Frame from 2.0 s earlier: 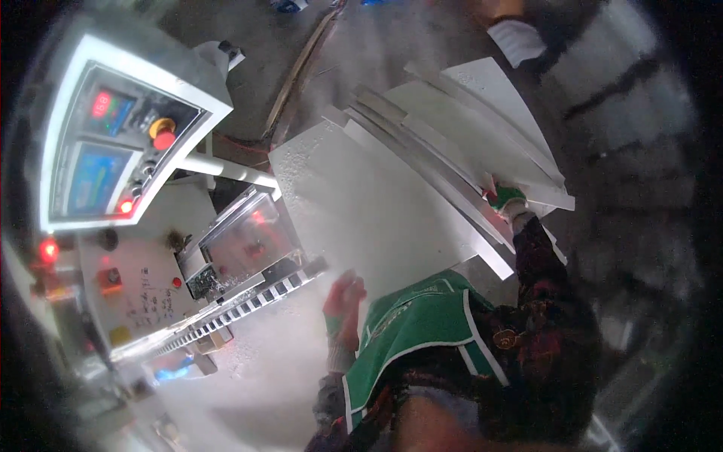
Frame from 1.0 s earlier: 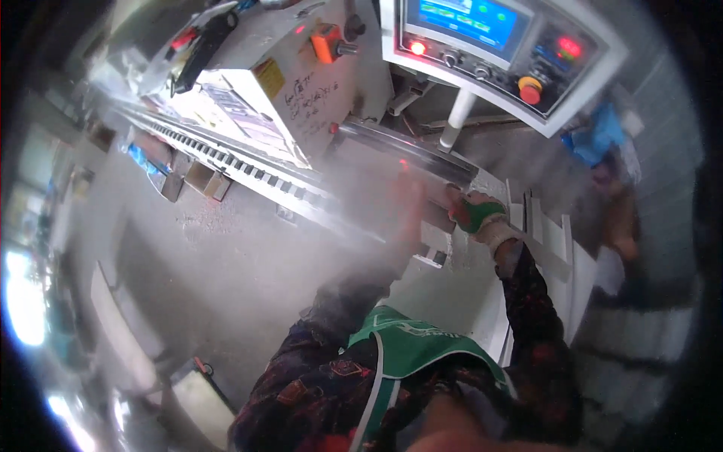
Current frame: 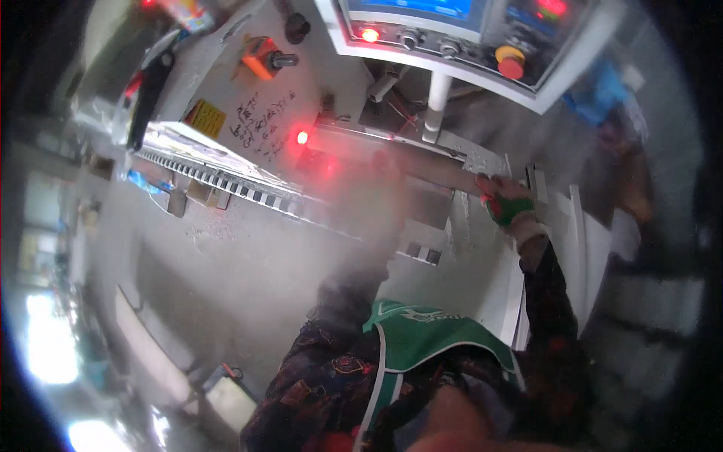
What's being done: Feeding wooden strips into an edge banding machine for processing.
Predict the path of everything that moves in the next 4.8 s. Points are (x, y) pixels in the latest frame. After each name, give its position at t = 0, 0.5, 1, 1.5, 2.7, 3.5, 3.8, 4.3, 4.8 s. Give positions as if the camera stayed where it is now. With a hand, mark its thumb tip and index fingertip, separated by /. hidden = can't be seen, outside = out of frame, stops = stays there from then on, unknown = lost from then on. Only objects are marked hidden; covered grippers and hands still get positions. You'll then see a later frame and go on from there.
long white wooden strip: (427, 167) (438, 173) (449, 173) (444, 172) (426, 166) (399, 158) (397, 154) (375, 152) (363, 155)
left hand: (393, 168)/(381, 157) (408, 177)/(387, 158) (403, 174)/(395, 161) (390, 177)/(383, 166) (361, 151)/(359, 147) (373, 156)/(365, 149) (348, 147)/(349, 146) (390, 229)/(390, 214) (346, 276)/(347, 260)
right hand: (490, 200)/(485, 181) (490, 204)/(486, 183) (505, 210)/(504, 194) (505, 208)/(502, 192) (478, 199)/(473, 188) (425, 182)/(422, 171) (450, 192)/(448, 180) (414, 172)/(412, 162) (374, 171)/(371, 161)

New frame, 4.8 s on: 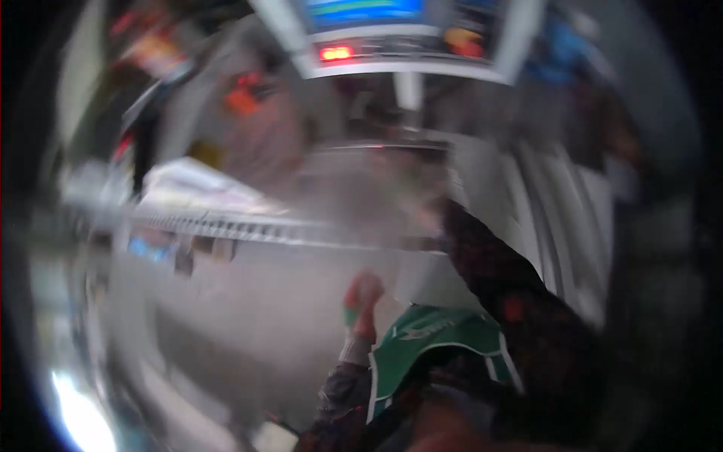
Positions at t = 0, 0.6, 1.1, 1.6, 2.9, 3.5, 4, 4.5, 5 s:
long white wooden strip: hidden (555, 236) (559, 249) (507, 226) (435, 181) (433, 167) (434, 167) (436, 167) (430, 167)
left hand: (369, 286)/(367, 272) (430, 280)/(429, 269) (483, 277)/(484, 264) (507, 236)/(518, 228) (408, 187)/(391, 179) (402, 175)/(390, 168) (399, 176)/(384, 169) (399, 174)/(382, 167) (384, 181)/(382, 172)
right hand: (372, 181)/(367, 171) (557, 279)/(573, 270) (563, 284)/(562, 276) (548, 329)/(541, 326) (519, 211)/(513, 191) (510, 188)/(505, 168) stops

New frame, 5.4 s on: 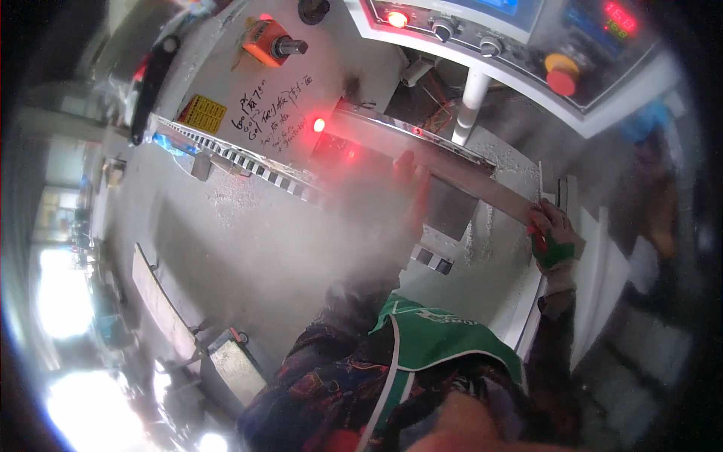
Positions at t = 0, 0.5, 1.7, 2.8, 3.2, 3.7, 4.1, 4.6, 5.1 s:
long white wooden strip: (458, 173) (460, 173) (441, 165) (388, 137) (362, 123) hidden hidden hidden hidden
long white wooden strip: hidden hidden hidden (550, 280) (546, 271) (557, 294) (538, 270) (485, 248) (476, 215)
left hand: (414, 173)/(409, 161) (416, 173)/(408, 158) (396, 160)/(393, 151) (393, 146)/(391, 135) (374, 132)/(382, 131) (417, 161)/(419, 151) (512, 286)/(527, 263) (478, 251)/(485, 245) (447, 203)/(453, 195)
right hand: (535, 230)/(534, 213) (535, 231)/(534, 213) (484, 206)/(481, 192) (542, 318)/(551, 318) (539, 312)/(547, 309) (539, 323)/(541, 320) (500, 382)/(507, 373) (520, 332)/(517, 317) (521, 274)/(533, 240)

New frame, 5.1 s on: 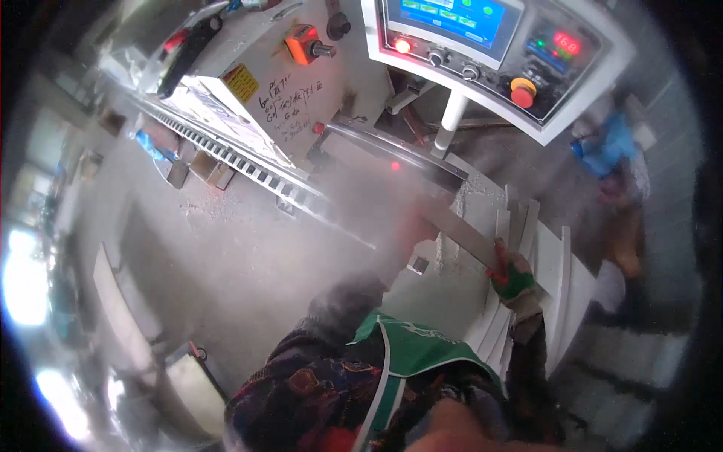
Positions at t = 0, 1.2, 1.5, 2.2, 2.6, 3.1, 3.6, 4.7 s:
long white wooden strip: (446, 221) (446, 196) (438, 193) (437, 191) (439, 192) (438, 191) (439, 191) (409, 176)
left hand: (422, 204)/(427, 200) (429, 195)/(413, 179) (415, 185)/(400, 175) (409, 183)/(399, 171) (412, 185)/(402, 172) (412, 184)/(399, 170) (411, 182)/(402, 172) (389, 180)/(382, 164)
right hand: (490, 273)/(499, 242) (500, 238)/(499, 216) (488, 234)/(490, 208) (499, 238)/(501, 217) (500, 237)/(501, 220) (501, 236)/(500, 219) (499, 236)/(498, 221) (427, 198)/(426, 185)

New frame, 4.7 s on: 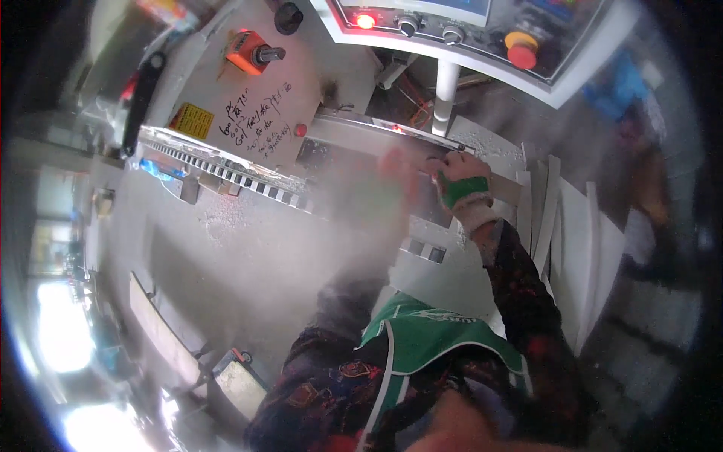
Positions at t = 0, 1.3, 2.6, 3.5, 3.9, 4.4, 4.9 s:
long white wooden strip: (416, 156) (383, 143) hidden hidden hidden hidden hidden
long white wooden strip: hidden (543, 266) (518, 249) (451, 191) (452, 176) (450, 168) (452, 168)
left hand: (392, 167)/(384, 150) (398, 165)/(404, 155) (502, 270)/(507, 254) (419, 199)/(425, 190) (434, 185)/(418, 168) (429, 170)/(413, 158) (428, 171)/(410, 160)
right hand: (439, 179)/(436, 165) (425, 184)/(424, 173) (523, 359)/(512, 332) (519, 252)/(526, 220) (519, 225)/(521, 196) (517, 211)/(513, 189) (515, 211)/(512, 188)

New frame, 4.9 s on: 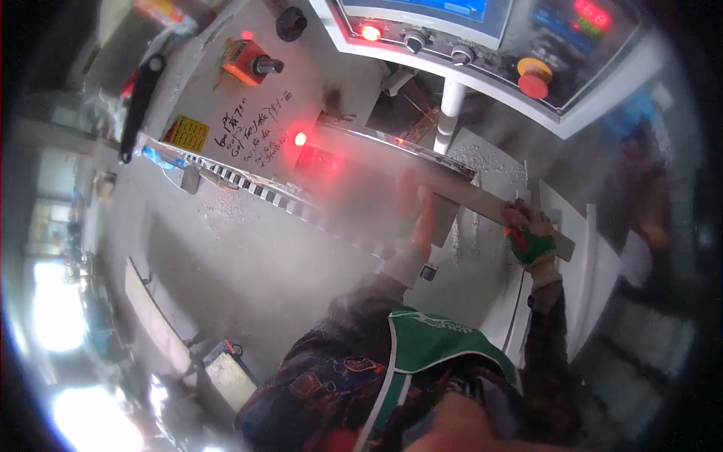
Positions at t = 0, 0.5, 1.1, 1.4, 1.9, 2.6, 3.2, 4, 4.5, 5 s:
long white wooden strip: (450, 185) (449, 187) (448, 185) (449, 185) (450, 186) (447, 184) (435, 177) (412, 170) (384, 159) (373, 152)
left hand: (424, 188)/(408, 174) (425, 195)/(408, 176) (425, 191)/(413, 175) (426, 193)/(409, 174) (425, 192)/(409, 175) (431, 196)/(409, 177) (387, 170)/(378, 161) (393, 169)/(382, 158) (405, 184)/(402, 171) (369, 160)/(371, 150)
right hand: (510, 232)/(510, 209) (516, 232)/(514, 218) (516, 232)/(514, 216) (515, 231)/(514, 214) (514, 233)/(513, 218) (516, 232)/(513, 217) (486, 220)/(482, 206) (445, 200)/(442, 187) (436, 194)/(432, 178) (502, 307)/(520, 302)

